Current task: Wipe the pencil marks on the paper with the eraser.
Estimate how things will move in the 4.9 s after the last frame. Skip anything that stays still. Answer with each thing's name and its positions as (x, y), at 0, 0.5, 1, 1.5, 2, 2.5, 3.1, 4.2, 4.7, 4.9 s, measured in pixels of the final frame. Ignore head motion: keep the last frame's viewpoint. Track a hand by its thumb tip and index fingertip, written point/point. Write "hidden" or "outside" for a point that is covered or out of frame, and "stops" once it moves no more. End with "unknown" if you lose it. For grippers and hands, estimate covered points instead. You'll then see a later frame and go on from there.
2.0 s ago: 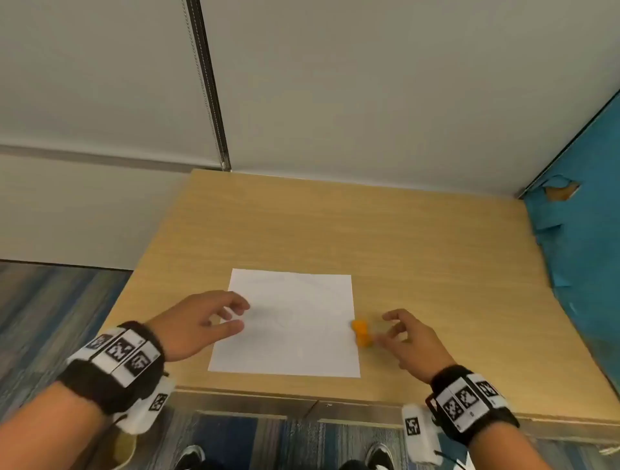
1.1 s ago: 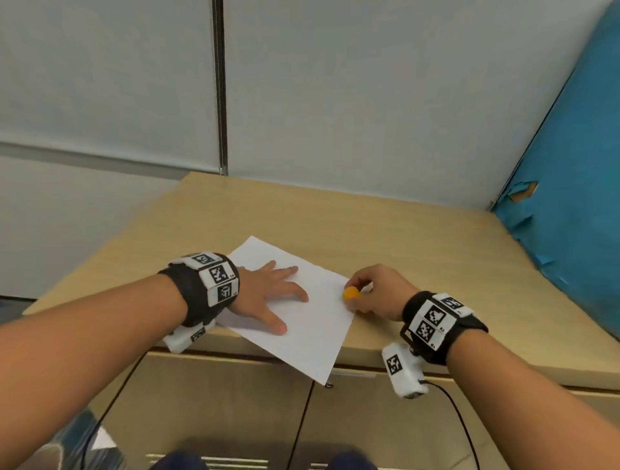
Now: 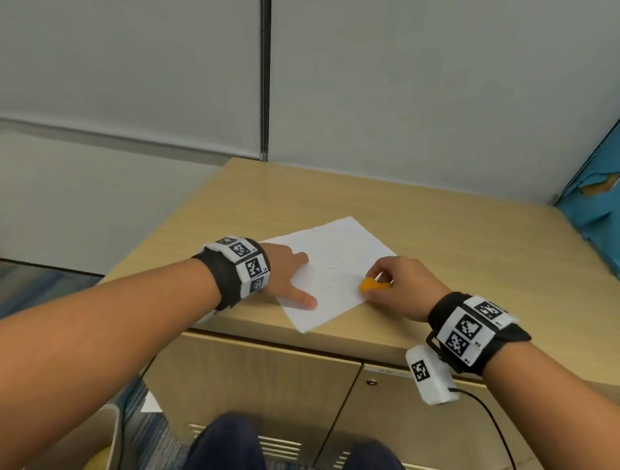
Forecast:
white sheet of paper: (327, 266) (327, 271) (326, 272) (327, 272) (326, 272) (327, 271) (315, 285) (314, 277) stops
orange eraser: (373, 285) (375, 270) (374, 258) (355, 290) (363, 272) (349, 298) (363, 270) (373, 277) (372, 282) (380, 278)
left hand: (314, 306)/(303, 261) (336, 318)/(358, 258) (333, 325)/(356, 260) (332, 326)/(356, 260) (331, 327)/(357, 260) (333, 329)/(356, 259) (330, 329)/(361, 262) (352, 321)/(367, 264) (349, 326)/(367, 265) (351, 327)/(368, 264)
right hand: (363, 285)/(368, 280) (366, 277)/(372, 271) (369, 260)/(376, 259) (351, 298)/(355, 292) (359, 275)/(366, 273) (347, 303)/(354, 299) (363, 272)/(361, 271) (366, 286)/(373, 279) (368, 286)/(376, 285) (374, 283)/(386, 283)

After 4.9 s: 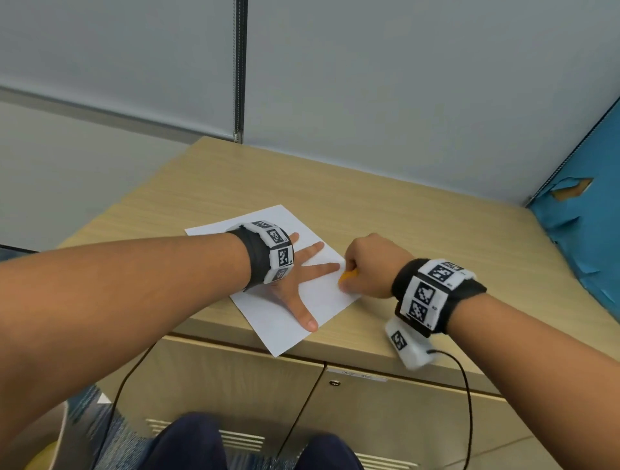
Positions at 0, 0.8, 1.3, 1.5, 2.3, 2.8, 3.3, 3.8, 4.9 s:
white sheet of paper: (276, 271) (276, 271) (275, 273) (274, 273) (275, 272) (275, 273) (274, 272) (274, 294) (279, 283)
orange eraser: (349, 276) (321, 302) (342, 275) (329, 293) (316, 303) (336, 280) (322, 291) (344, 261) (338, 284)
left hand: (314, 327)/(338, 260) (313, 334)/(334, 265) (318, 337)/(339, 262) (312, 335)/(336, 263) (310, 338)/(333, 262) (309, 337)/(337, 262) (314, 339)/(330, 268) (299, 313)/(302, 251) (308, 314)/(344, 252)
right hand: (343, 282)/(355, 281) (319, 307)/(327, 303) (336, 279)/(348, 277) (323, 300)/(333, 295) (315, 309)/(325, 306) (332, 283)/(344, 283) (314, 297)/(322, 290) (343, 268)/(344, 262) (333, 294)/(342, 287)

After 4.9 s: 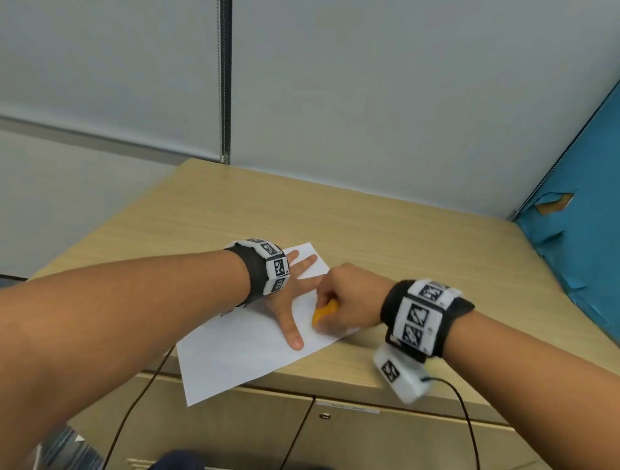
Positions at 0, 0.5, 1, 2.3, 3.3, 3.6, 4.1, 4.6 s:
white sheet of paper: (264, 311) (267, 312) (266, 312) (277, 298) (278, 300) (278, 300) (280, 300) (276, 306)
orange eraser: (325, 311) (332, 287) (319, 323) (329, 289) (326, 293) (325, 295) (303, 321) (330, 294)
left hand: (295, 344)/(332, 275) (296, 345)/(332, 272) (297, 345)/(330, 274) (276, 351)/(327, 277) (282, 355)/(323, 278) (283, 354)/(322, 277) (285, 355)/(320, 280) (283, 347)/(309, 276)
right hand: (321, 322)/(330, 314) (327, 294)/(339, 290) (311, 337)/(320, 329) (326, 296)/(332, 292) (325, 293)/(334, 292) (320, 299)/(331, 296) (300, 327)/(310, 326) (329, 299)/(336, 295)

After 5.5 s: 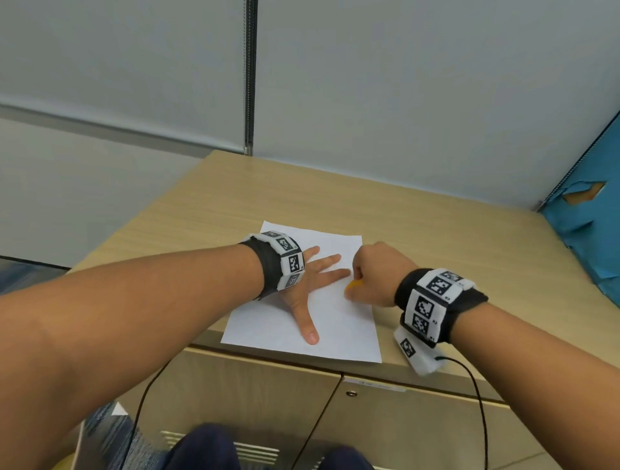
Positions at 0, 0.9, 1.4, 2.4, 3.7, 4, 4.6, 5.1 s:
orange eraser: (354, 286) (349, 289) (334, 307) (348, 281) (367, 289) (354, 303) (351, 276) (346, 283)
left hand: (310, 340)/(345, 268) (326, 333)/(339, 262) (321, 340)/(344, 267) (332, 337)/(337, 264) (324, 344)/(348, 270) (327, 343)/(348, 271) (322, 327)/(351, 264) (321, 331)/(346, 267)
right hand: (351, 289)/(363, 286) (344, 298)/(348, 287) (331, 310)/(342, 309) (346, 285)/(352, 278) (363, 289)/(379, 287) (348, 305)/(364, 301) (352, 277)/(358, 279) (343, 289)/(350, 286)

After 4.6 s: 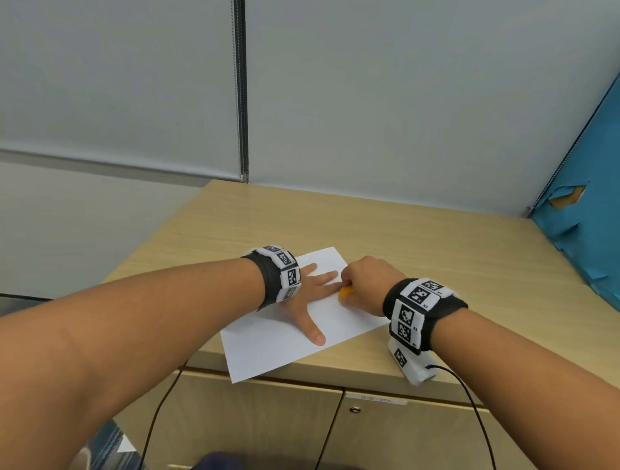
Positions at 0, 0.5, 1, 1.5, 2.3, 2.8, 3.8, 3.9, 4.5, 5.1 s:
orange eraser: (346, 292) (341, 299) (331, 314) (339, 299) (343, 295) (332, 314) (347, 296) (339, 312) (340, 318) (335, 314)
left hand: (320, 343)/(345, 280) (319, 347)/(341, 284) (314, 351)/(339, 285) (315, 351)/(341, 282) (307, 356)/(343, 286) (311, 351)/(342, 286) (310, 355)/(343, 282) (310, 355)/(341, 284) (329, 345)/(336, 273) (315, 353)/(336, 288)
right hand: (347, 293)/(353, 294) (338, 304)/(346, 301) (330, 318)/(340, 314) (338, 301)/(346, 303) (338, 304)/(347, 300) (330, 319)/(338, 315) (342, 304)/(351, 299) (337, 318)/(345, 314) (332, 328)/(339, 318) (328, 323)/(337, 315)

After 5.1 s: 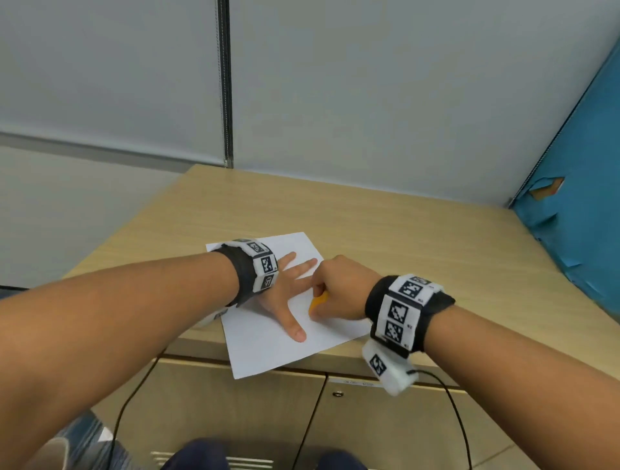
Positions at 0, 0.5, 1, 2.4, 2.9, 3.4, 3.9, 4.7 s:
white sheet of paper: (285, 297) (283, 297) (284, 296) (298, 294) (286, 293) (285, 292) (286, 293) (285, 305)
orange eraser: (319, 301) (322, 295) (309, 301) (343, 280) (321, 308) (332, 282) (318, 307) (338, 280)
left hand: (298, 340)/(321, 276) (298, 343)/(324, 276) (296, 350)/(319, 279) (303, 335)/(309, 267) (303, 336)/(329, 276) (302, 337)/(327, 272) (301, 337)/(325, 278) (286, 338)/(321, 272)
right hand: (312, 311)/(321, 302) (316, 302)/(328, 297) (305, 307)/(315, 303) (341, 286)/(344, 281) (313, 321)/(320, 314) (328, 288)/(339, 285) (315, 314)/(322, 309) (336, 287)/(340, 282)

